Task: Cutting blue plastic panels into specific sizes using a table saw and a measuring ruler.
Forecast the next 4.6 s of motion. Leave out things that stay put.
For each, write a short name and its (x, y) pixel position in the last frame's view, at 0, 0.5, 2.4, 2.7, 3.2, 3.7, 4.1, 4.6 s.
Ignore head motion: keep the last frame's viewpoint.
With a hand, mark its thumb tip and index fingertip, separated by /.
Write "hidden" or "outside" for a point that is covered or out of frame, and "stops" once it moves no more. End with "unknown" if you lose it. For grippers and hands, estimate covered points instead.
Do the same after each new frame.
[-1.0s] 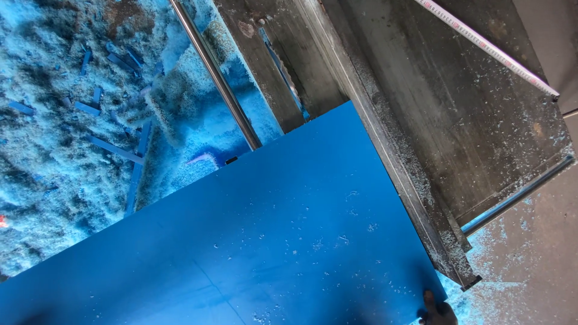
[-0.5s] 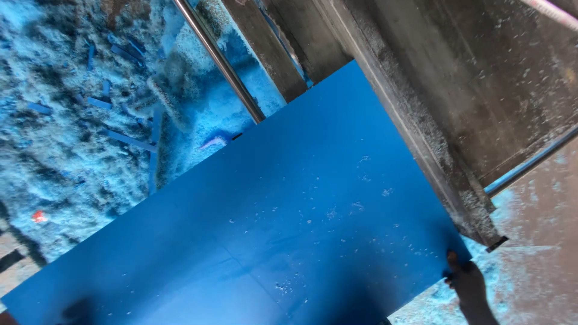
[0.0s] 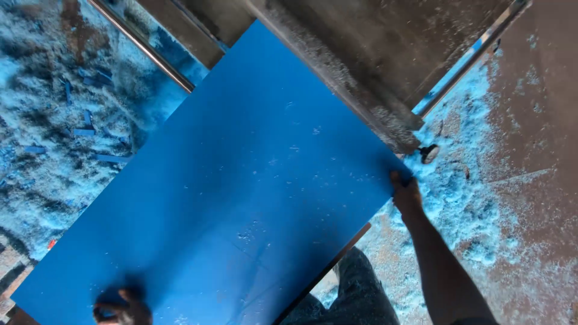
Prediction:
long narrow blue plastic strip: hidden hidden (523, 95) (440, 167) (447, 159) (453, 151) (490, 56) (476, 59)
left hand: (120, 289)/(91, 307) (459, 192)/(450, 185) (446, 226)/(430, 226) (400, 304)/(394, 307) (432, 273)/(419, 266) (541, 123)/(535, 133) (505, 52)/(481, 58) (482, 56)/(463, 48)
right hand: (393, 174)/(398, 179) (443, 225)/(443, 240) (487, 143)/(492, 151) (470, 206)/(472, 205) unknown

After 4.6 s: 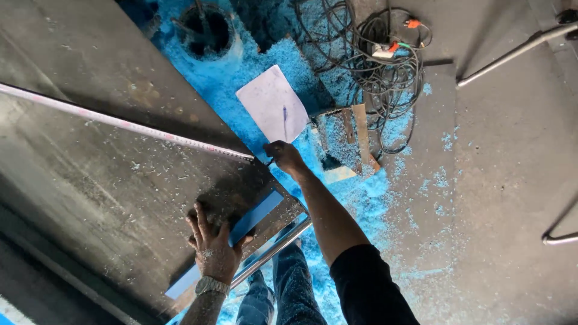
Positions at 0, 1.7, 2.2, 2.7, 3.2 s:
long narrow blue plastic strip: (226, 244) outside outside outside outside
left hand: (247, 236)/(229, 219) outside outside outside outside

